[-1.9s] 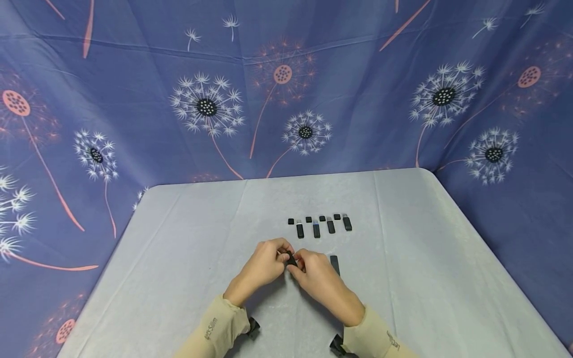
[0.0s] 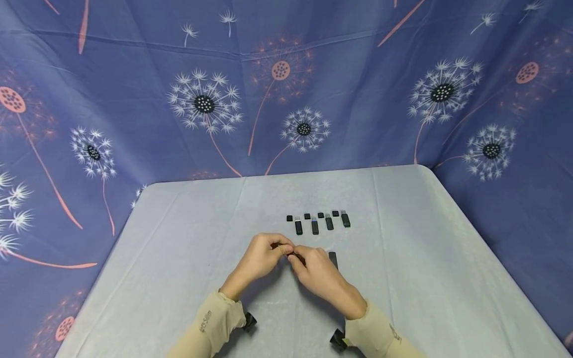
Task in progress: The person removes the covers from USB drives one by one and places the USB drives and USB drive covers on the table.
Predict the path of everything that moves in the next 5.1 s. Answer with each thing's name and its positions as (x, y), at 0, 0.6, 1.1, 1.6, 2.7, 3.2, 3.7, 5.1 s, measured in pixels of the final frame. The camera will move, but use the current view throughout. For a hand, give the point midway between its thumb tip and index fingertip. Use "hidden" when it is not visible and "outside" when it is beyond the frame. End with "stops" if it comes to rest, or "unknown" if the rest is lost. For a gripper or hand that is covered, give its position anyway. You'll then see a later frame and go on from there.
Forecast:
black USB drive: (298, 256) (298, 252) (297, 244) (296, 242) (298, 238) (300, 232) (302, 229) (301, 216)
left hand: (300, 250) (299, 246) (299, 242) (298, 238) (291, 233) (287, 229) (286, 230) (282, 229)
right hand: (295, 261) (295, 256) (295, 248) (294, 246) (299, 241) (303, 236) (305, 232) (306, 217)

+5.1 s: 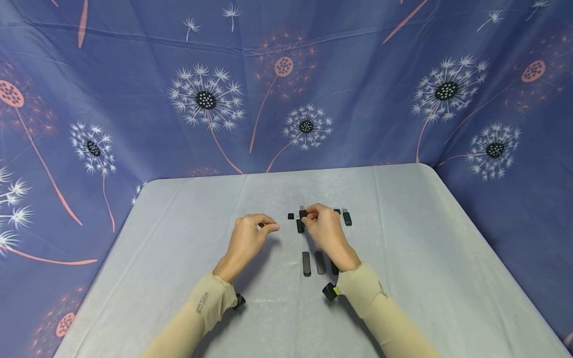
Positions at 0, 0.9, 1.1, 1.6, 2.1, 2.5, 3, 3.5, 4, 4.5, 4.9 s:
black USB drive: (304, 215) (284, 226) stops
black USB drive cover: (277, 229) (274, 229) (275, 229) (275, 229) (274, 230) (272, 231) (272, 229) (273, 221) (277, 218) stops
left hand: (284, 228) (281, 230) (282, 231) (283, 232) (280, 231) (278, 232) (278, 227) (279, 220) (283, 215) stops
right hand: (308, 216) (288, 224) (288, 225) (288, 225) (292, 222) (305, 217) (312, 218) (316, 222) stops

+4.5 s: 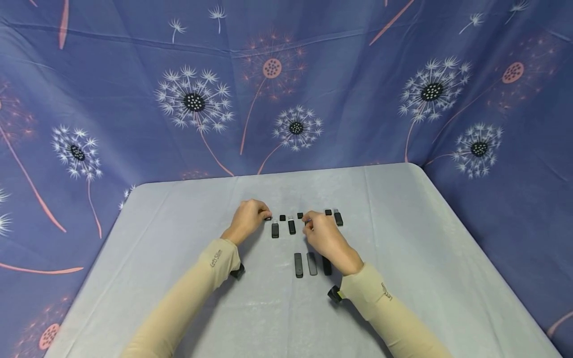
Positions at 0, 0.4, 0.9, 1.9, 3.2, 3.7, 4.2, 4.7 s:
left hand: (275, 215) (276, 214) (275, 215) (275, 216) (274, 240) (286, 252) (296, 257) (301, 255)
right hand: (308, 226) (308, 226) (308, 226) (311, 228) (309, 253) (307, 269) (305, 269) (303, 272)

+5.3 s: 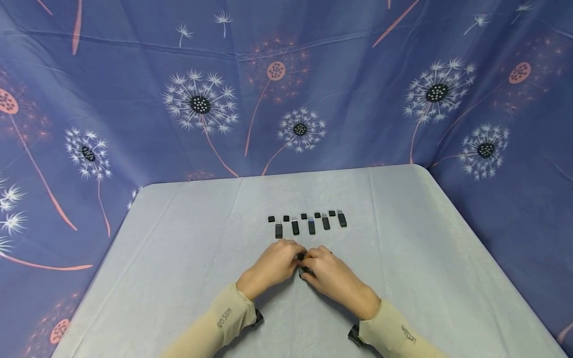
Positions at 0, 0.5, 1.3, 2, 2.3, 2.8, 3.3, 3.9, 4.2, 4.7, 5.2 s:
dark gray USB drive: (303, 271) (302, 270) (304, 260) (302, 258) (305, 255) (306, 256) (305, 254) (304, 254) (303, 254) (303, 252) (303, 248)
dark gray USB drive cover: (301, 257) (299, 257) (294, 254) (293, 255) (295, 252) (294, 252) (293, 249) (293, 248) (293, 248) (292, 245) (292, 242)
left hand: (308, 259) (305, 260) (303, 258) (305, 260) (306, 258) (309, 259) (305, 254) (302, 252) (301, 252) (300, 250) (300, 248)
right hand: (306, 273) (307, 274) (301, 268) (300, 264) (301, 260) (300, 262) (298, 258) (295, 256) (294, 256) (295, 252) (297, 251)

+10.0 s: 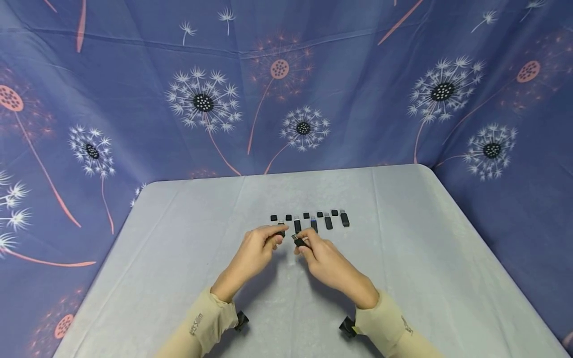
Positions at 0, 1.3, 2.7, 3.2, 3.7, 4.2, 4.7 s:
dark gray USB drive: (301, 242) (292, 237) (268, 229) (263, 229) (260, 229) (259, 232) (260, 234)
dark gray USB drive cover: (283, 234) (265, 234) (257, 225) (255, 226) stops
left hand: (290, 232) (272, 234) (261, 225) stops
right hand: (304, 246) (296, 239) (272, 228) (267, 228) (267, 232) (264, 235) (267, 239)

